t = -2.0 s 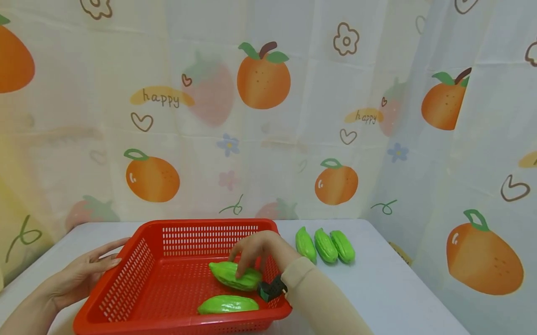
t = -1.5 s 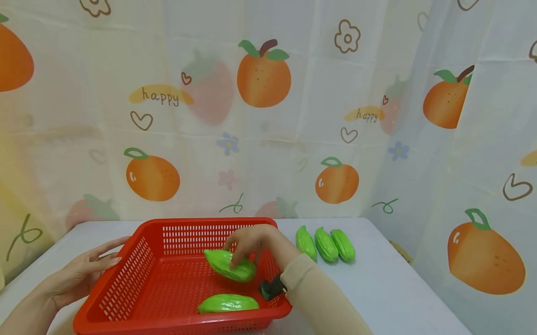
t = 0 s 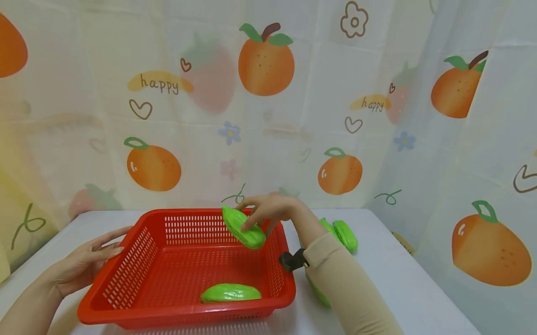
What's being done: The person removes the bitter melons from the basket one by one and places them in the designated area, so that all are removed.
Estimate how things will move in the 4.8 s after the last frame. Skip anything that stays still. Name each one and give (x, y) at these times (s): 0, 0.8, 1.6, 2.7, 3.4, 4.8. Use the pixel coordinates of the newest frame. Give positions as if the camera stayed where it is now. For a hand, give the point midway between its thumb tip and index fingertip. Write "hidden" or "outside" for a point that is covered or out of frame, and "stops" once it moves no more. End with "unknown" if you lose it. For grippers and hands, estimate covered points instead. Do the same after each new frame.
green bitter melon: (244, 228) (264, 220) (300, 226) (336, 256) (344, 270) (346, 278)
right hand: (233, 221) (255, 213) (292, 215) (327, 245) (334, 256) (336, 264)

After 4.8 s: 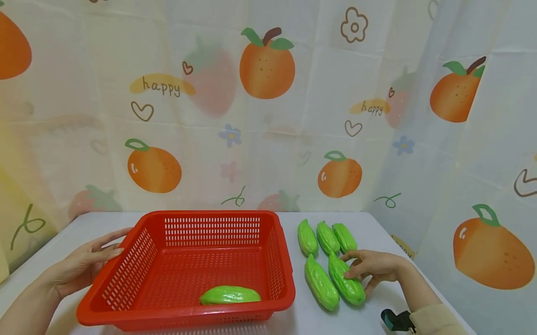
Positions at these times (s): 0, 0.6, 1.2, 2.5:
right hand: (335, 266) (336, 266) (336, 266) (337, 253)

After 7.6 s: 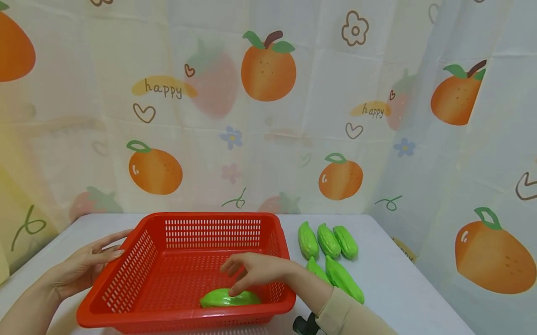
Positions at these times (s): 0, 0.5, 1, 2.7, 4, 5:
green bitter melon: (230, 299) (230, 299) (230, 299) (228, 257) (266, 230) (308, 229)
right hand: (221, 282) (224, 291) (226, 295) (224, 248) (264, 220) (305, 216)

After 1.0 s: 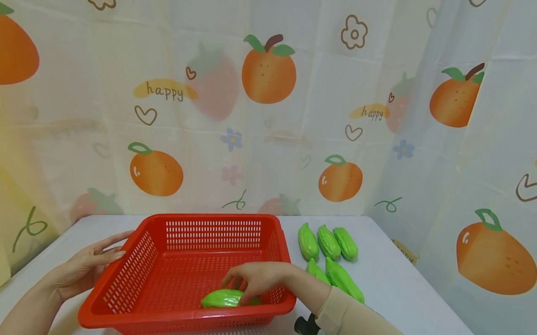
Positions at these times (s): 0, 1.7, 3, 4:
green bitter melon: (231, 300) (228, 258) (267, 231) (308, 230)
right hand: (226, 296) (224, 249) (264, 221) (305, 217)

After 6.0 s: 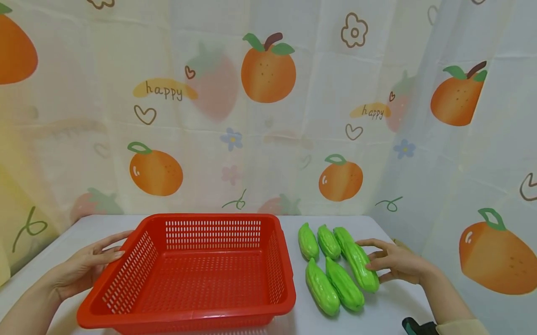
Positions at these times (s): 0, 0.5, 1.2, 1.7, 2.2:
green bitter melon: (361, 266) (367, 279) (370, 283) stops
right hand: (355, 252) (359, 265) stops

